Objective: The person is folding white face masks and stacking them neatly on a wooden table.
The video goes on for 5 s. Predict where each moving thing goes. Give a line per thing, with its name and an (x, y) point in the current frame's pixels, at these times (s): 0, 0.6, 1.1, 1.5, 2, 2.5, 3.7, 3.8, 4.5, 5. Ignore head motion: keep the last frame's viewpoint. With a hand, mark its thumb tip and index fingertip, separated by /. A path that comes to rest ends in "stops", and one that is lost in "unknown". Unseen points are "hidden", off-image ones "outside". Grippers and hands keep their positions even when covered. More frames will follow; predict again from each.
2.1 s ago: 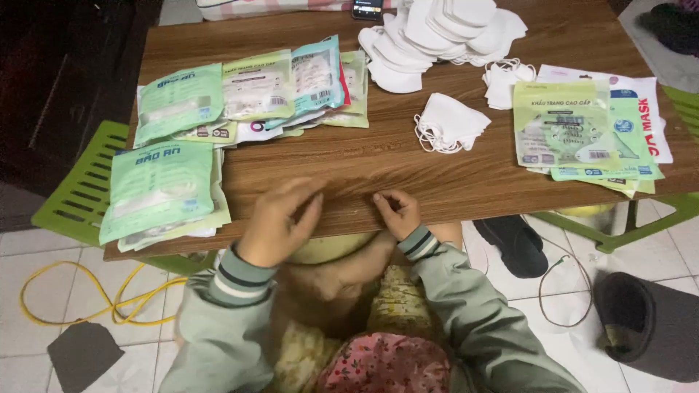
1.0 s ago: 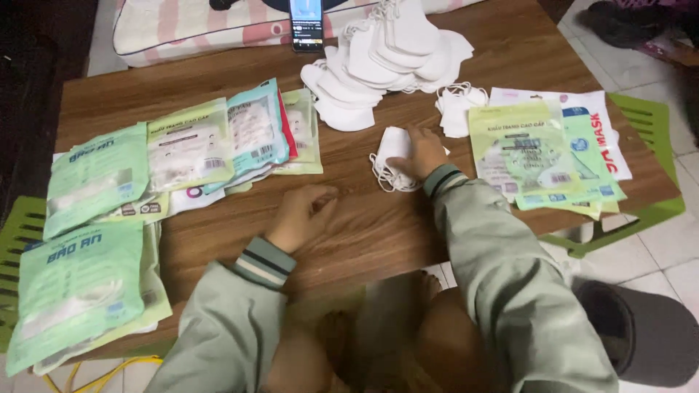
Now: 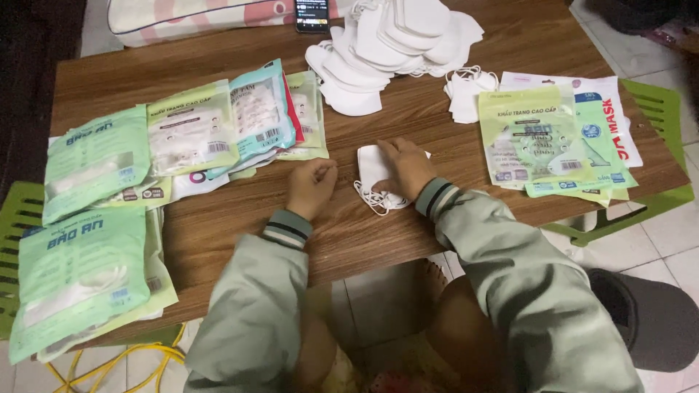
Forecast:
small pile of white masks: (378, 175) (380, 171) (373, 177) (368, 181) (358, 175) stops
stack of white masks: hidden hidden hidden hidden (365, 193) (350, 187) (344, 186) (345, 186) (333, 190) (335, 191)
white face mask: hidden hidden hidden hidden hidden hidden hidden hidden (383, 178) (384, 156)
left hand: (333, 171)/(337, 166) (332, 182)/(336, 178) (333, 187)/(337, 182) (338, 186)/(341, 180) (338, 173)/(339, 163) (313, 169)/(318, 164) (302, 164)/(314, 158) (305, 166)/(317, 163) (303, 174)/(310, 154) (316, 177)/(322, 171)
right hand: (375, 191)/(379, 143) (378, 171)/(382, 150) (379, 167)/(378, 159) (377, 165)/(380, 162) (369, 170)/(369, 162) (362, 181)/(361, 159) (377, 173)/(380, 177) (376, 175)/(377, 177) (386, 191)/(394, 159) (400, 144)/(400, 136)

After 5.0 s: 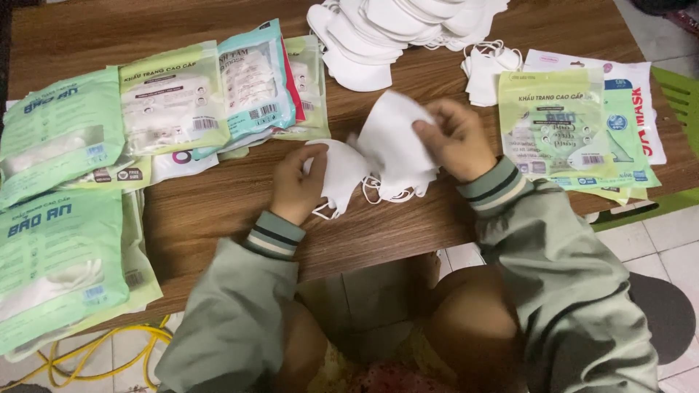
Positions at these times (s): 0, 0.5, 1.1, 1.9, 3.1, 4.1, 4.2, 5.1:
stack of white masks: (340, 172) (348, 187) (344, 178) (343, 178) (342, 178) (342, 187) (347, 188) (347, 180)
white face mask: (398, 136) (361, 191) hidden hidden hidden hidden hidden hidden
white face mask: hidden hidden (393, 159) (393, 159) (395, 157) (374, 181) (362, 184) hidden
left hand: (320, 155)/(326, 149) (336, 158)/(340, 158) (323, 150)/(326, 149) (319, 156)/(324, 151) (318, 154)/(322, 150) (322, 154)/(330, 153) (325, 153)/(335, 156) (314, 158)/(321, 131)
right hand: (417, 124)/(417, 115) (367, 174)/(367, 169) (394, 168)/(407, 129) (395, 166)/(408, 133) (399, 164)/(411, 140) (382, 180)/(378, 151) (373, 185)/(370, 160) (406, 163)/(417, 138)

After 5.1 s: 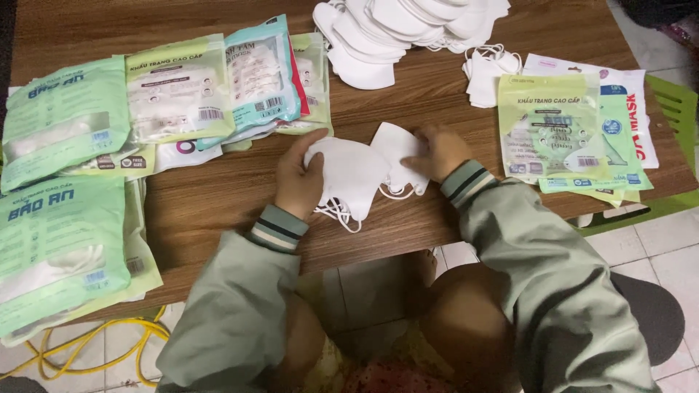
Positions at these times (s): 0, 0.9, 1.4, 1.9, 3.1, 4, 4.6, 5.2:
small pile of white masks: (398, 157) (398, 157) (398, 157) (398, 157) (398, 157) (400, 161) (402, 163) (368, 166)
stack of white masks: (349, 177) (340, 173) (340, 188) (349, 190) (346, 178) stops
white face mask: (398, 155) (402, 150) (373, 179) (363, 188) hidden hidden hidden hidden
white face mask: hidden hidden hidden (406, 142) (405, 140) (360, 180) hidden hidden
left hand: (318, 154)/(325, 128) (324, 155)/(329, 151) (344, 149)/(343, 158) (340, 154)/(342, 157) (322, 153)/(327, 156) (336, 156)/(336, 160) (324, 161)/(335, 143) (333, 140)/(340, 155)
right hand: (407, 162)/(418, 137) (421, 132)/(424, 122) (380, 158)/(380, 154) (371, 165)/(373, 159) (426, 118)/(432, 112) (380, 156)/(381, 153) (416, 154)/(425, 147) (383, 154)/(376, 138)

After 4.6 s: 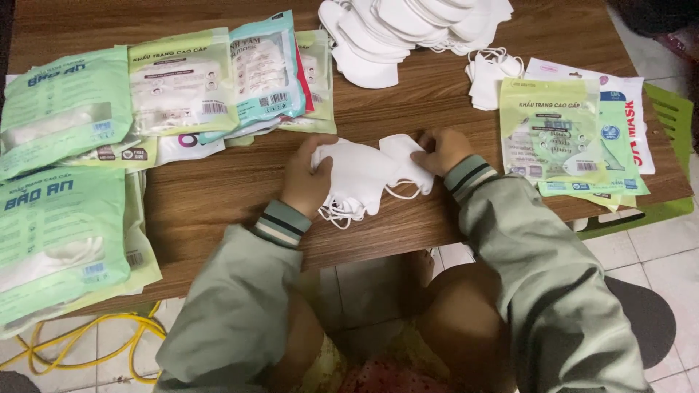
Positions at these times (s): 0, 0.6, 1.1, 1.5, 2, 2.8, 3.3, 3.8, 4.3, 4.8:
small pile of white masks: (405, 162) (378, 164) hidden hidden hidden hidden hidden hidden hidden hidden
white face mask: hidden hidden hidden hidden hidden hidden hidden (414, 134) (423, 122) (404, 146)
white face mask: (490, 80) (490, 80) (490, 80) (494, 63) (433, 127) stops
left hand: (326, 159)/(336, 141) (335, 138)/(341, 154) (338, 155)/(338, 156) (336, 154)/(338, 156) (338, 153)/(339, 156) (336, 153)/(337, 153) stops
right hand: (415, 155)/(423, 148) (385, 154)/(378, 138) (450, 110)/(466, 94) (480, 101)/(476, 98) (455, 119)/(444, 117) (428, 155)/(422, 134) (422, 149)/(420, 139) (435, 143)/(422, 121) (451, 100)/(441, 97) (423, 124)/(408, 111)

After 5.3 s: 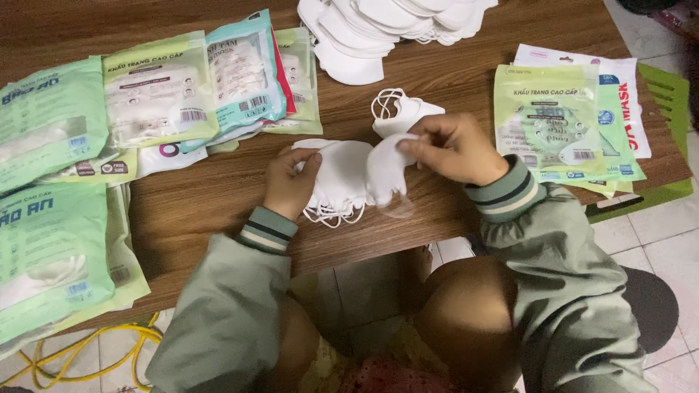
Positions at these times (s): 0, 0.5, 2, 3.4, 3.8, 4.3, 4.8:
stack of white masks: (339, 178) (350, 193) (347, 187) stops
white face mask: (388, 169) (357, 189) hidden hidden hidden hidden hidden
white face mask: (408, 115) (408, 115) (424, 107) (356, 187) hidden hidden hidden
white face mask: hidden hidden (411, 135) (413, 126) (416, 115) (395, 131) (396, 142)
white face mask: (408, 116) (408, 116) (408, 116) (413, 126) (415, 115) (395, 131) (398, 140)
left hand: (316, 156)/(320, 153) (343, 165)/(341, 166) (327, 163)/(328, 162) stops
right hand: (407, 145)/(404, 144) (367, 168)/(379, 178) (447, 112)/(445, 102) (415, 148)/(415, 138) (431, 120)/(441, 108) (406, 150)/(411, 136) (407, 152)/(408, 144)

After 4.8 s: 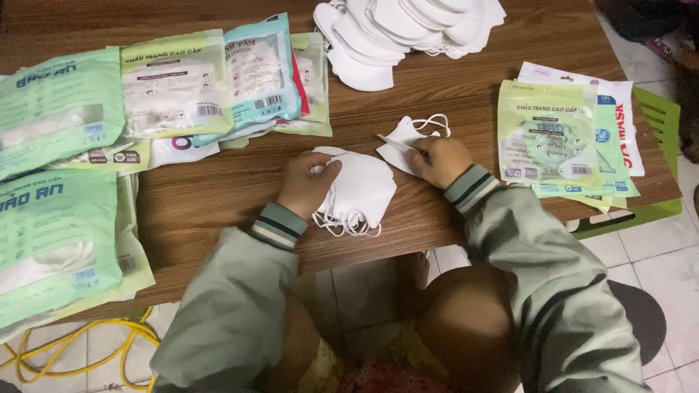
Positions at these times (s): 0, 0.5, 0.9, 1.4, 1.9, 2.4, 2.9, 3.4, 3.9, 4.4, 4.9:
stack of white masks: (356, 188) (348, 187) (357, 192) (365, 200) (362, 185) (326, 167) (338, 171) (339, 178) (332, 182) (331, 171) (331, 173)
white face mask: (402, 146) (385, 175) (360, 191) hidden hidden hidden hidden hidden hidden hidden hidden
left hand: (338, 162)/(334, 162) (339, 159)/(329, 158) (345, 160)/(331, 156) (339, 175)/(340, 159) (318, 142)/(336, 151) (277, 127)/(291, 142) (299, 139)/(319, 134) (303, 126)/(326, 137) (321, 159)/(307, 150) (315, 151)/(324, 147) (306, 155)/(327, 153)
right hand: (412, 156)/(412, 149) (402, 155)/(394, 158) (371, 168)/(369, 169) (386, 212)/(378, 154) (372, 191)/(371, 171) (338, 176)/(342, 163) (344, 183)/(349, 168) (360, 189)/(349, 164) (365, 160)/(362, 140) (367, 154)/(355, 140) (365, 162)/(356, 151)

